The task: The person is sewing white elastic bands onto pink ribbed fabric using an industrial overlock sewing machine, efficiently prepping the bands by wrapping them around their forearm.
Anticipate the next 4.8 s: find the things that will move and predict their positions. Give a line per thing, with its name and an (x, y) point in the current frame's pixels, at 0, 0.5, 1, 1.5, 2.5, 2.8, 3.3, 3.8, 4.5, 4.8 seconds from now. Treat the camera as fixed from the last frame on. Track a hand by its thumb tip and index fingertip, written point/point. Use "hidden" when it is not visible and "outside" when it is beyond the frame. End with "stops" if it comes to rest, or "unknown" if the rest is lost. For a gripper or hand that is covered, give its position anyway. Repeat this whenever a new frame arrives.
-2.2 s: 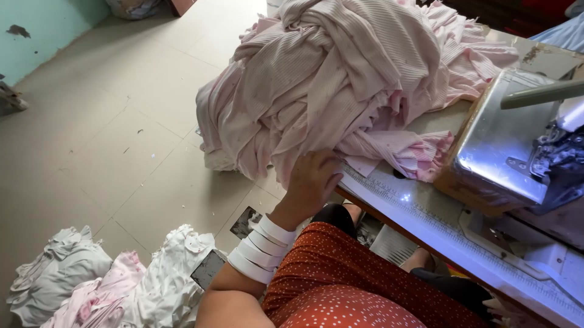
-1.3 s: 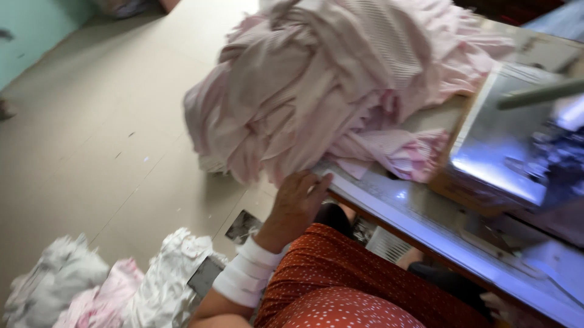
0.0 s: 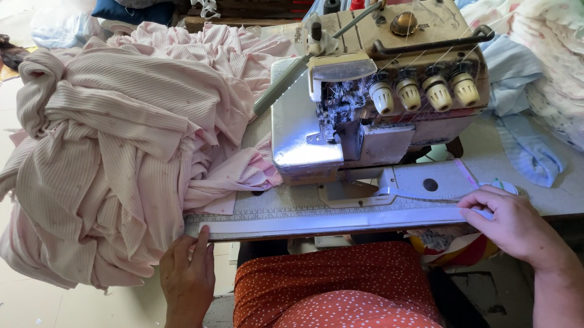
white elastic band: (338, 221) (330, 239) (338, 261) (352, 258) (320, 240) (326, 246) (324, 160) (327, 151) (324, 146) (273, 124)
left hand: (209, 245)/(204, 229) (187, 264)/(185, 260) (311, 281)/(314, 274) (346, 261)/(343, 256) (276, 270)/(275, 237) (326, 276)/(316, 216) (315, 189)/(316, 171) (311, 155)/(313, 157) (309, 142)/(313, 142) (281, 127)/(286, 135)
right hand: (463, 213)/(462, 212) (471, 215)/(466, 214) (368, 243)/(371, 249) (361, 250)/(362, 255) (381, 229)/(380, 231) (345, 236)/(348, 240) (329, 156)/(331, 158) (344, 155)/(340, 145) (337, 144)/(338, 136) (353, 171)/(350, 164)

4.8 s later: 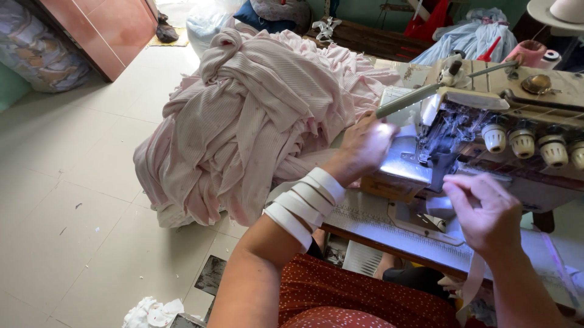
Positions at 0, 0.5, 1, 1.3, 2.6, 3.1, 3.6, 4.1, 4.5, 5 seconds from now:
white elastic band: (388, 130) (397, 220) (449, 239) (375, 309) hidden hidden hidden hidden hidden hidden
white elastic band: hidden hidden hidden (452, 236) (371, 235) (364, 233) (396, 230) (398, 235) (399, 236) (379, 238)
left hand: (396, 134)/(394, 143) (392, 247)/(396, 222) (449, 258)/(485, 246) (330, 242)/(414, 234) (277, 199)/(276, 192) (279, 212)/(276, 199) (280, 207)/(280, 193) (285, 209)/(287, 196) (283, 208)/(287, 196) (255, 210)/(255, 208)
right hand: (449, 189)/(448, 183) (400, 205)/(387, 204) (449, 187)/(433, 196) (454, 204)/(440, 201) unknown

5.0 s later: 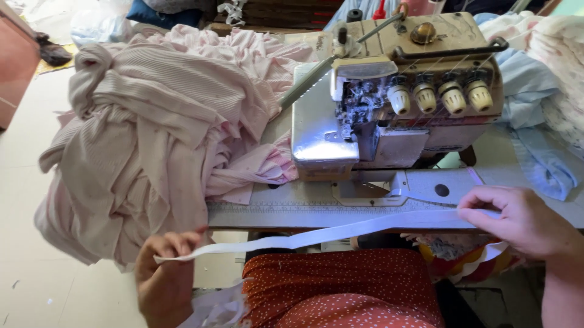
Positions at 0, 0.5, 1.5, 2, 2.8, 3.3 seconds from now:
white elastic band: (328, 234) (352, 271) (345, 181) (349, 154) (310, 124) (312, 196)
left hand: (182, 256)/(181, 256) (358, 261)/(362, 256) (339, 198)/(334, 188) (339, 153)/(333, 156) (329, 131)/(323, 140) (314, 210)/(315, 194)
right hand: (462, 215)/(459, 220) (374, 253)/(376, 258) (354, 180)/(356, 183) (363, 163)/(359, 154) (363, 150)/(360, 145) (330, 197)/(317, 195)

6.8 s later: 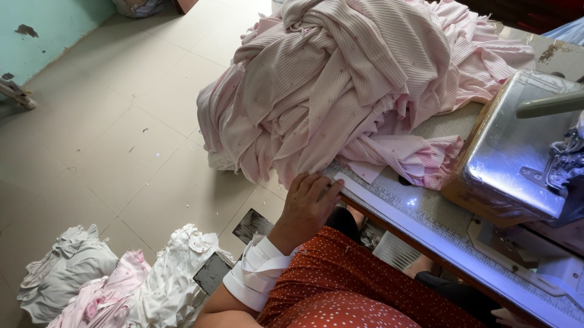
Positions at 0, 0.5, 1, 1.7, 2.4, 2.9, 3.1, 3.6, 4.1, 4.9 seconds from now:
white elastic band: (447, 251) (477, 265) (487, 266) (486, 266) (454, 294) (467, 312) (493, 316) (508, 297) (563, 210) (523, 144)
left hand: (339, 195)/(342, 182) (351, 192)/(356, 182) (350, 197)/(358, 186) (348, 198)/(355, 186) (284, 191)/(281, 191) (493, 318)/(492, 312) (496, 319)/(494, 310) (510, 309)/(508, 298) (535, 237)/(532, 202) (539, 143)/(548, 146)

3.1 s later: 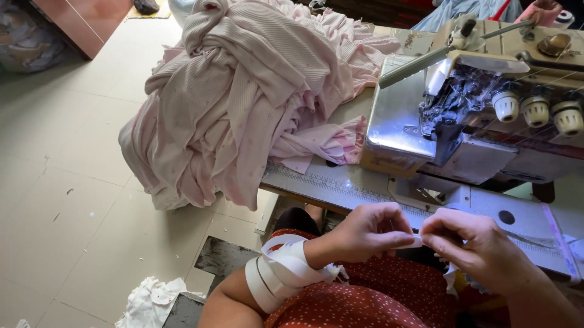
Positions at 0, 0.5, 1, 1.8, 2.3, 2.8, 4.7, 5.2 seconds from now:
white elastic band: (411, 242) (414, 222) (432, 146) (396, 106) (411, 189) (449, 211) hidden hidden
left hand: (411, 242)/(409, 237) (414, 229)/(411, 221) (420, 171)/(412, 147) (404, 102)/(413, 104) (406, 233)/(408, 220) (443, 211)/(460, 216) (279, 186)/(278, 184) (277, 191)/(273, 180)
right hand: (428, 240)/(419, 240) (422, 228)/(418, 230) (446, 160)/(442, 149) (461, 154)/(458, 147) (407, 180)/(396, 183) (453, 160)/(436, 167) unknown

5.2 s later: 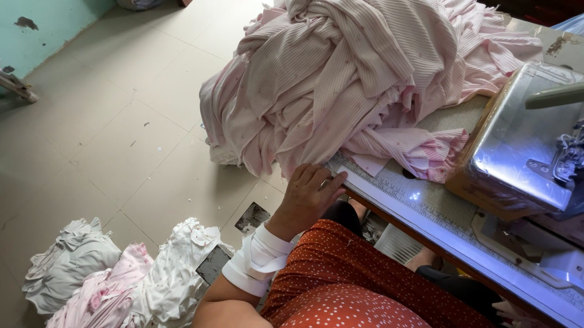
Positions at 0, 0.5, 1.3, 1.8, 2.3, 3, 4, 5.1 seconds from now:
white elastic band: (447, 242) (488, 259) (486, 261) (491, 280) (506, 307) (524, 294) (569, 191) (517, 136)
left hand: (345, 188)/(344, 175) (358, 188)/(362, 176) (350, 188)/(357, 182) (398, 219)/(406, 218) (520, 309)/(514, 302) (518, 292)/(511, 287) (553, 183)/(546, 189) (515, 144)/(514, 145)

